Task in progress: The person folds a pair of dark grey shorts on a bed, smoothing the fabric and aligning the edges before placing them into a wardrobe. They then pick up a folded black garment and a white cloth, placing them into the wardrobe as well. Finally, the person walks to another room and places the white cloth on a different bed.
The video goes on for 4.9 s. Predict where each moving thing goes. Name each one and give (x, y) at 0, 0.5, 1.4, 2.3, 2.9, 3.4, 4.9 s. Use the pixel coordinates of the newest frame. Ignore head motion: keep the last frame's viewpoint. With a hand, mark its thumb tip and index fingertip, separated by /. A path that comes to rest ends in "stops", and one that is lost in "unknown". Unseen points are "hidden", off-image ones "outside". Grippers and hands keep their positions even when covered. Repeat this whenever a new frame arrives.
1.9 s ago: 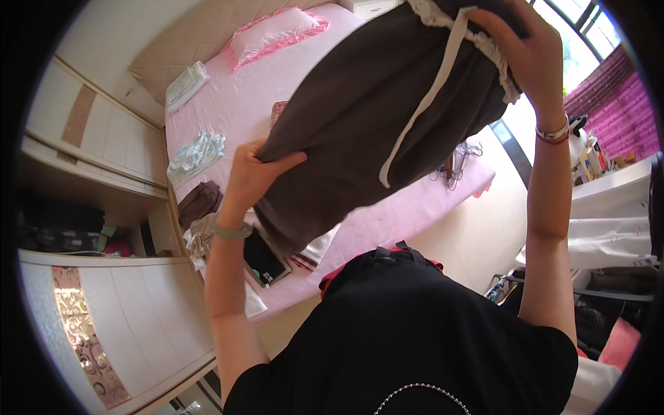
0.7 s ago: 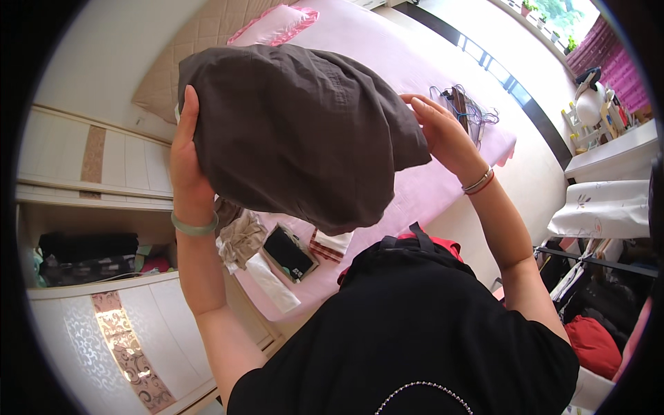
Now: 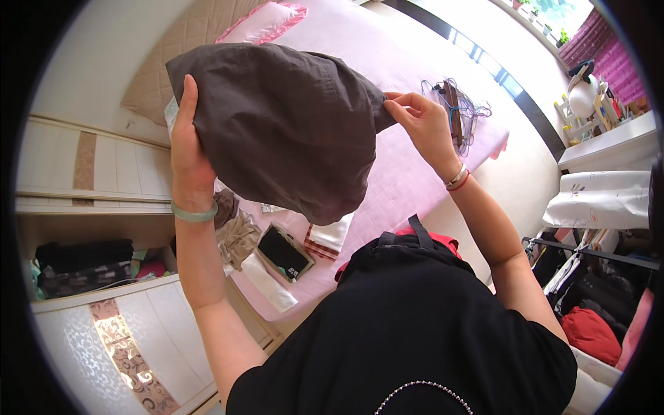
dark grey lace-trimmed pants: (285, 127) (305, 132) (319, 148) (297, 135) (373, 44) (385, 22) (385, 91)
left hand: (189, 80)/(225, 70) (203, 97)/(226, 93) (208, 128)/(221, 128) (211, 128)/(218, 126) (291, 20)/(283, 20) (334, 44)/(326, 39) (385, 90)/(387, 87)
right hand: (389, 103)/(388, 105) (430, 52)/(419, 54) (420, 82)/(433, 50) (412, 57)/(408, 35) outside (439, 27)/(438, 16) (392, 88)/(390, 87)

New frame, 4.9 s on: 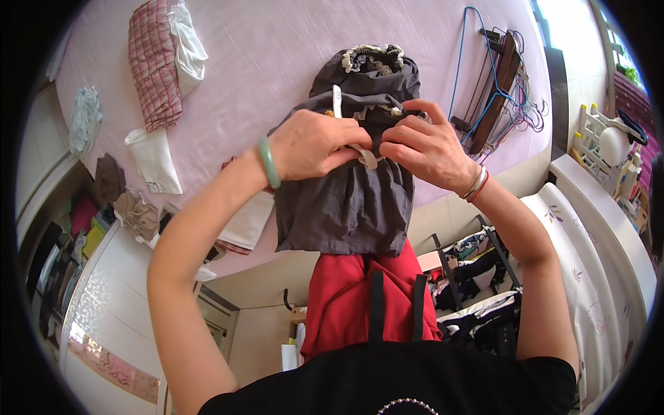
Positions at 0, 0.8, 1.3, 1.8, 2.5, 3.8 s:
dark grey lace-trimmed pants: (351, 161) (366, 143) (359, 143) (350, 147) (348, 141) (337, 126)
left hand: (352, 152)/(370, 138) (344, 125)/(349, 99) (353, 59)/(364, 51) (333, 69)/(341, 66) (322, 48)/(328, 36) (315, 42)/(307, 42)
right hand: (394, 152)/(384, 149) (417, 113)/(423, 109) (398, 74)/(390, 66) (371, 79)/(361, 68) (374, 38)/(369, 30) (384, 43)/(385, 43)

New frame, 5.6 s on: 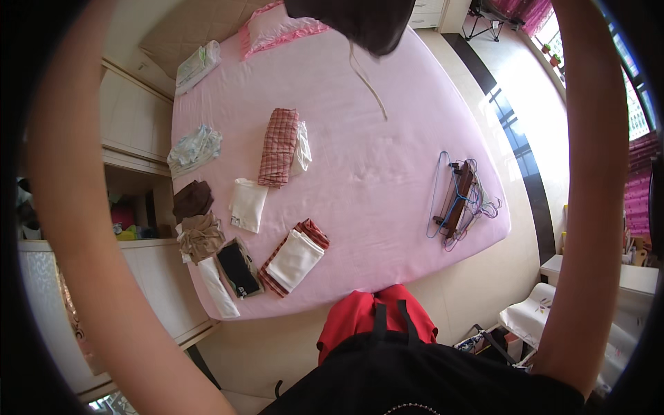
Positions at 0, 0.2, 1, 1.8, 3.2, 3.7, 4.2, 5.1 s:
dark grey lace-trimmed pants: (358, 19) (397, 53) (374, 161) (367, 137) (361, 141) (364, 153) (366, 159) (372, 175)
left hand: outside (296, 27)/(292, 5) (366, 205)/(372, 200) (335, 122)/(336, 127) (341, 151)/(342, 153) (346, 167)/(345, 169) (341, 160)/(341, 162) (359, 199)/(356, 203)

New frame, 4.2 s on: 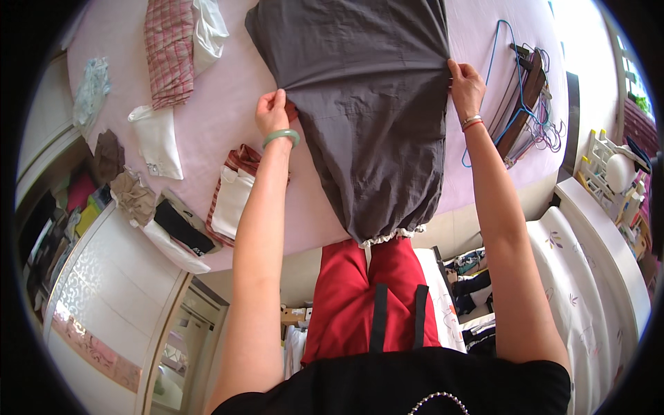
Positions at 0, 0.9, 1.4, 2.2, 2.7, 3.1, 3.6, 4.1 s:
dark grey lace-trimmed pants: (363, 78) (380, 124) (377, 129) (385, 161) (381, 134) (373, 113) (362, 62) (370, 31)
left hand: (280, 87)/(281, 92) (345, 197)/(339, 199) (371, 252)/(365, 246) (359, 221)/(361, 205) (372, 241)/(359, 229) (339, 233)/(363, 223) (326, 247)/(354, 240) (286, 93)/(307, 92)
right hand: (449, 60)/(450, 68) (442, 176)/(453, 174) (420, 228)/(431, 221) (423, 204)/(418, 189) (429, 226)/(434, 222) (438, 214)/(420, 198) (447, 238)/(427, 227) (480, 81)/(464, 93)

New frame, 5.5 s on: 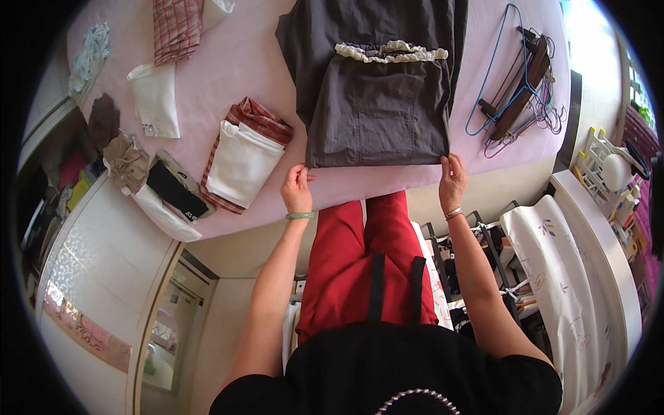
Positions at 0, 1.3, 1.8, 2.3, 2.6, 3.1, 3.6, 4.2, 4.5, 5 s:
dark grey lace-trimmed pants: (376, 75) (369, 66) (373, 68) (372, 68) (372, 68) (374, 68) (374, 65) (377, 56) (374, 59) (381, 63)
left hand: (305, 168)/(303, 166) (398, 100)/(408, 70) (382, 87)/(397, 66) (377, 66)/(392, 58) (373, 58)/(374, 48) (388, 71)/(396, 46) (377, 62)/(391, 40) (318, 84)/(363, 73) (319, 85)/(358, 66) (318, 96)/(358, 81)
right hand: (443, 158)/(445, 155) (410, 95)/(415, 62) (420, 83)/(421, 55) (433, 69)/(422, 56) (427, 65)/(433, 60) (411, 69)/(411, 41) (416, 61)/(413, 36) (462, 92)/(439, 74) (461, 94)/(441, 77) (468, 107)/(463, 93)

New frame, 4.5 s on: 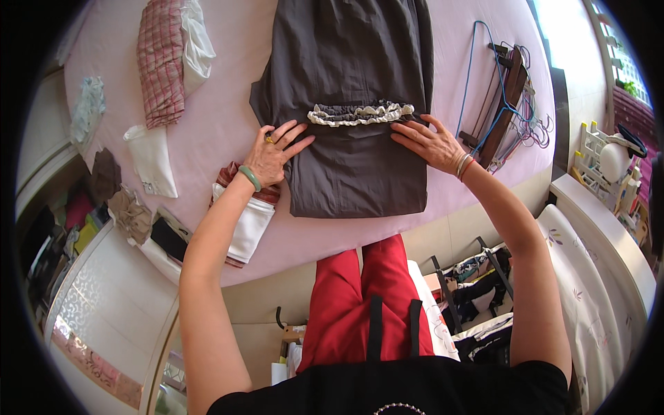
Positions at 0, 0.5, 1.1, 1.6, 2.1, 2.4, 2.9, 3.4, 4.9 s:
dark grey lace-trimmed pants: (350, 109) (355, 114) (351, 104) (355, 105) (354, 106) (358, 109) (356, 107) (356, 107) (359, 139)
left hand: (281, 160)/(311, 138) (274, 177)/(307, 158) (280, 165)/(285, 168) (258, 178)/(259, 176) (272, 202)/(271, 205) (269, 215)/(269, 216) (248, 194)/(237, 179) (313, 93)/(301, 67) (333, 298)/(325, 281)
right hand: (417, 145)/(393, 134) (417, 163)/(410, 150) (420, 140)/(425, 148) (424, 148)/(438, 141) (429, 171)/(431, 169) (441, 182)/(442, 179) (435, 152)/(452, 127) (371, 77)/(375, 46) (426, 254)/(424, 251)

